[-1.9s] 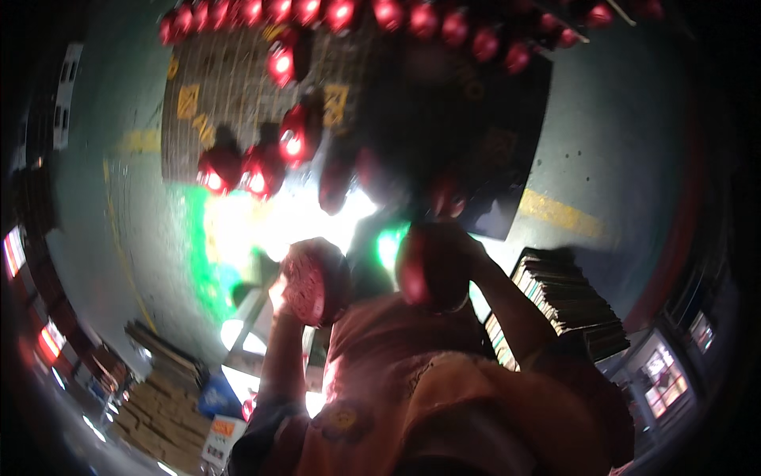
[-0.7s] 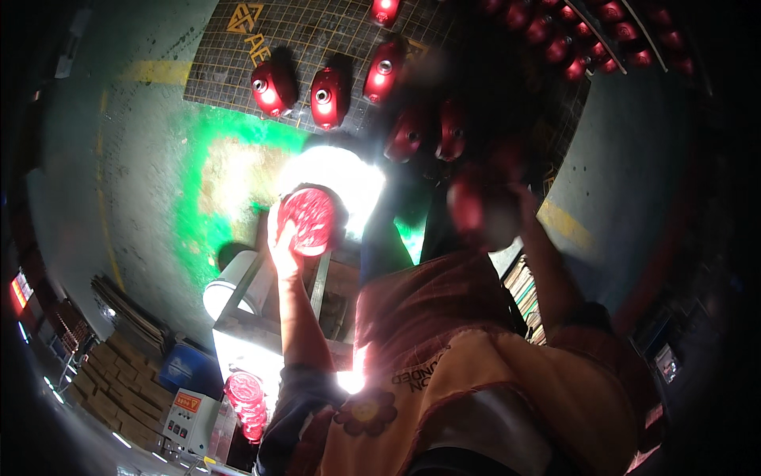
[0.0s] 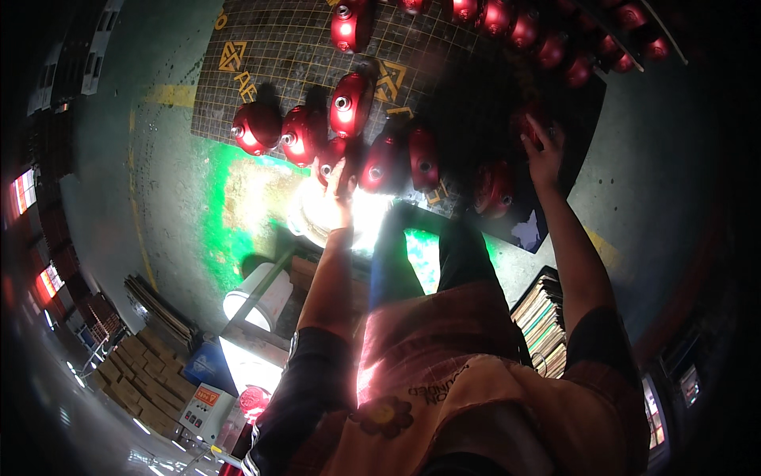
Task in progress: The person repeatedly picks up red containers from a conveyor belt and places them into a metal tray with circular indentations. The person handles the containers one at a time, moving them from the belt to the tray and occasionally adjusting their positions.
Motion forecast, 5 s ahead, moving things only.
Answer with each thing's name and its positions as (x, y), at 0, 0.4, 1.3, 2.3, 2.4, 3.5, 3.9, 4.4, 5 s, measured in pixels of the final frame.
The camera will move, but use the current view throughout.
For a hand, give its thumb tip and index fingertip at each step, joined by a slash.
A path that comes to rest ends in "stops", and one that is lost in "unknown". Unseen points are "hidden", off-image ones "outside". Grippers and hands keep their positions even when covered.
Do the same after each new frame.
red round flask bottle: (338, 161) (339, 167) (335, 145) (355, 154) stops
red round flask bottle: (350, 24) (350, 24) (350, 24) (352, 13) (352, 11) (252, 319) (276, 374) outside (255, 450)
red round flask bottle: (579, 70) (579, 70) (579, 70) (576, 66) (580, 69) (308, 289) (354, 342) (435, 398) (279, 448)
left hand: (351, 181)/(343, 161) (348, 195)/(346, 170) (344, 168)/(341, 157) (344, 37)/(333, 9) (342, 36)/(329, 7) (278, 296)/(288, 277) (337, 355)/(344, 335) (336, 434)/(328, 418) (257, 409)/(245, 411)
right hand: (524, 139)/(530, 117) (515, 151)/(522, 121) (361, 100)/(357, 89) (561, 68)/(575, 52) (569, 70)/(584, 54) (297, 294)/(289, 276) (357, 323)/(330, 306) (449, 371)/(418, 371) (288, 434)/(274, 433)

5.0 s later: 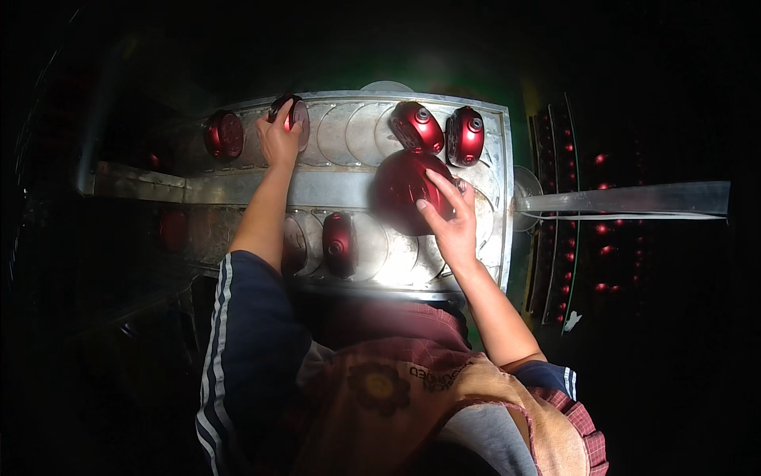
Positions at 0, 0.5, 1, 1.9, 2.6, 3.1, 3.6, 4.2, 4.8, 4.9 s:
red round flask bottle: (613, 286) (613, 286) (613, 286) (613, 286) (613, 286) (613, 286) (613, 286) (611, 288) (601, 305) (603, 303)
red round flask bottle: (287, 119) (228, 98) (228, 98) (228, 98) (228, 98) hidden hidden hidden hidden hidden
red round flask bottle: (414, 193) (317, 115) (301, 125) (248, 136) (248, 136) hidden hidden hidden hidden hidden
red round flask bottle: (416, 126) (416, 126) (416, 126) (312, 126) (403, 196) hidden hidden hidden hidden hidden
red round flask bottle: (465, 136) (465, 136) (398, 115) (351, 130) (351, 130) hidden hidden hidden hidden hidden
left hand: (300, 126)/(290, 102) (305, 137)/(297, 111) (306, 122)/(301, 110) (313, 118)/(299, 110) (460, 241)/(458, 228) (587, 250)/(587, 245) (598, 220)/(603, 220) (601, 236)/(607, 234) (608, 247)/(608, 248) (610, 248)/(609, 250)
right hand: (425, 208)/(433, 177) (319, 145)/(311, 119) (397, 131)/(409, 98) (368, 142)/(402, 116) (580, 316)/(588, 303) (601, 328)/(605, 325) (608, 291)/(614, 290) (611, 284)/(612, 284) (593, 291)/(596, 282) (596, 289)/(599, 282)

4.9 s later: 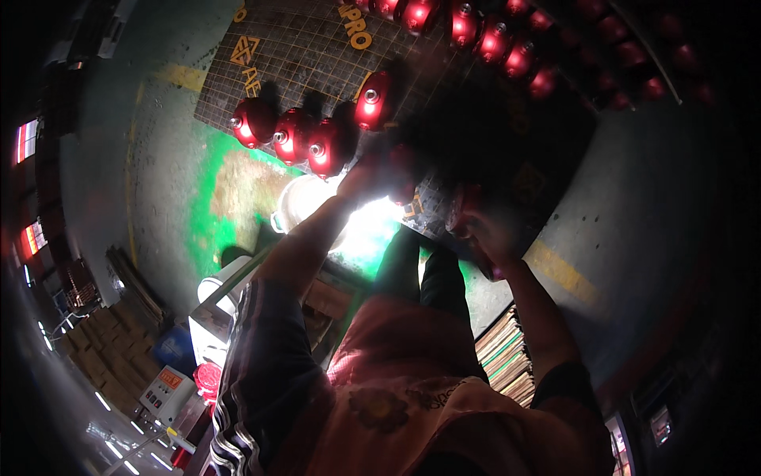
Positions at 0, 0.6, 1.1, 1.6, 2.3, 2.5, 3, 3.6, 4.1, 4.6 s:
red round flask bottle: (491, 256) (474, 386) (367, 469) (264, 464) (220, 425) (216, 413) (211, 390) (215, 413) stops
red round flask bottle: hidden hidden (322, 468) (248, 448) (237, 419) (234, 433) (250, 448) (232, 427) (215, 413) (215, 413)
red round flask bottle: (401, 173) (376, 374) (309, 459) (227, 439) (214, 408) (209, 424) (209, 424) (209, 424) hidden hidden
red round flask bottle: (467, 212) (438, 362) (338, 459) (247, 451) (210, 419) (203, 414) stops
left hand: (402, 185)/(411, 179) (365, 399)/(366, 388) (306, 467)/(299, 462) (228, 444)/(223, 440) (215, 418)/(209, 414) (214, 438)/(209, 435) (231, 457)/(224, 453) (205, 436)/(199, 429) (185, 349)/(182, 345) (201, 394)/(194, 391)
right hand: (471, 227)/(466, 211) (469, 356)/(461, 346) (357, 447)/(348, 443) (262, 443)/(254, 439) (223, 403)/(218, 400) (214, 395)/(210, 393) (204, 381)/(196, 376) (218, 390)/(209, 384) (296, 388)/(292, 378) (303, 370)/(299, 360)

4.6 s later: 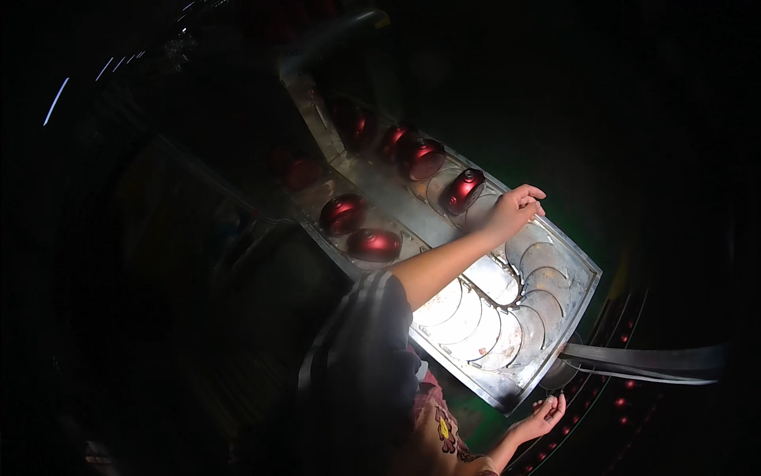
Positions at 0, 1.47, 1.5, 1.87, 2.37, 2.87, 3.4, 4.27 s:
red round flask bottle: hidden (635, 463) (635, 463) (630, 457) (634, 460) (606, 428) (612, 361) (529, 445)
red round flask bottle: hidden outside outside outside outside (589, 467) (613, 412) outside
left hand: (535, 209)/(541, 200) (625, 451)/(632, 451) (626, 454)/(633, 454) (619, 466)/(627, 462) (623, 459)/(635, 457) (606, 414)/(600, 411) (590, 387)/(595, 379) (523, 421)/(527, 407)
right hand: (554, 401)/(562, 397) outside outside outside outside (580, 472)/(581, 458) (604, 418)/(609, 404) outside/(561, 459)

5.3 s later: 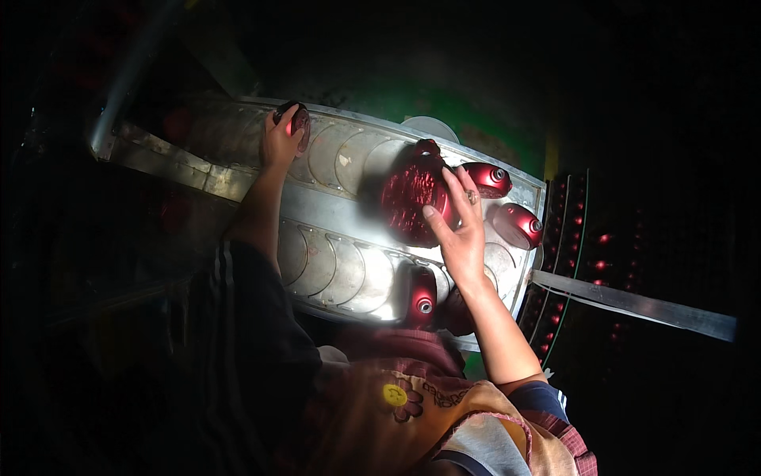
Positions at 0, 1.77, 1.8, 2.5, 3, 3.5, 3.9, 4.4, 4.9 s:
red round flask bottle: (606, 296) (606, 296) (606, 296) (606, 296) (606, 296) (606, 296) (599, 297) (598, 306) (583, 311)
red round flask bottle: (291, 125) (239, 136) (239, 136) hidden hidden hidden hidden hidden hidden
red round flask bottle: (419, 200) (288, 137) (288, 137) hidden hidden hidden hidden hidden hidden
red round flask bottle: (485, 180) (419, 161) (414, 164) (515, 339) hidden hidden hidden hidden hidden
left hand: (298, 127)/(292, 101) (414, 170)/(393, 135) (414, 170)/(393, 136) (528, 390)/(527, 384) (565, 325)/(564, 323) (600, 269)/(599, 267) (606, 234)/(608, 232) (605, 256)/(611, 251) (591, 263)/(590, 262)
right hand: (427, 214)/(445, 174) (516, 350)/(514, 340) (517, 352)/(516, 342) (563, 396)/(566, 387) (572, 375)/(574, 370) (602, 327)/(603, 323) (606, 291)/(609, 285) (604, 294)/(605, 291) (594, 286)/(595, 278)

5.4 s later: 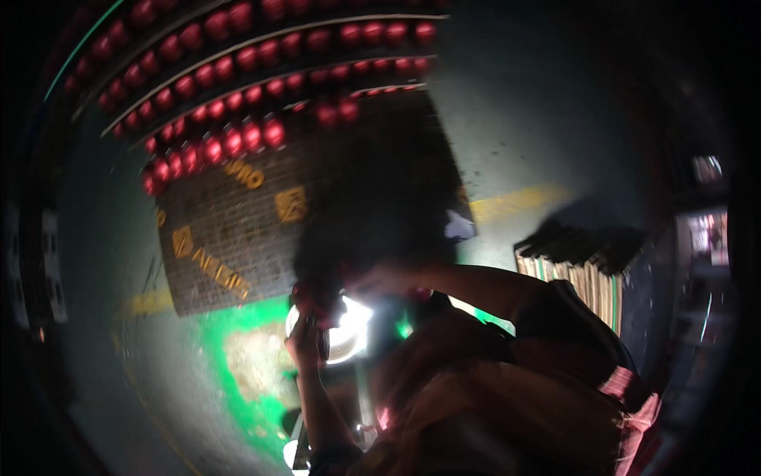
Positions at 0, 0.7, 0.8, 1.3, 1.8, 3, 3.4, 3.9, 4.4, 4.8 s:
red round flask bottle: (380, 300) (513, 352) (514, 371) outside outside outside outside outside stops
red round flask bottle: (319, 297) (509, 433) (511, 450) outside outside stops
red round flask bottle: (416, 289) (547, 330) (545, 346) (523, 467) outside outside outside outside outside outside
left hand: (312, 326)/(304, 310) (511, 437)/(499, 433) (512, 451)/(499, 448) outside outside outside outside outside outside outside
right hand: (367, 295)/(350, 288) (525, 344)/(510, 346) (525, 362)/(511, 365) outside outside outside outside outside outside outside

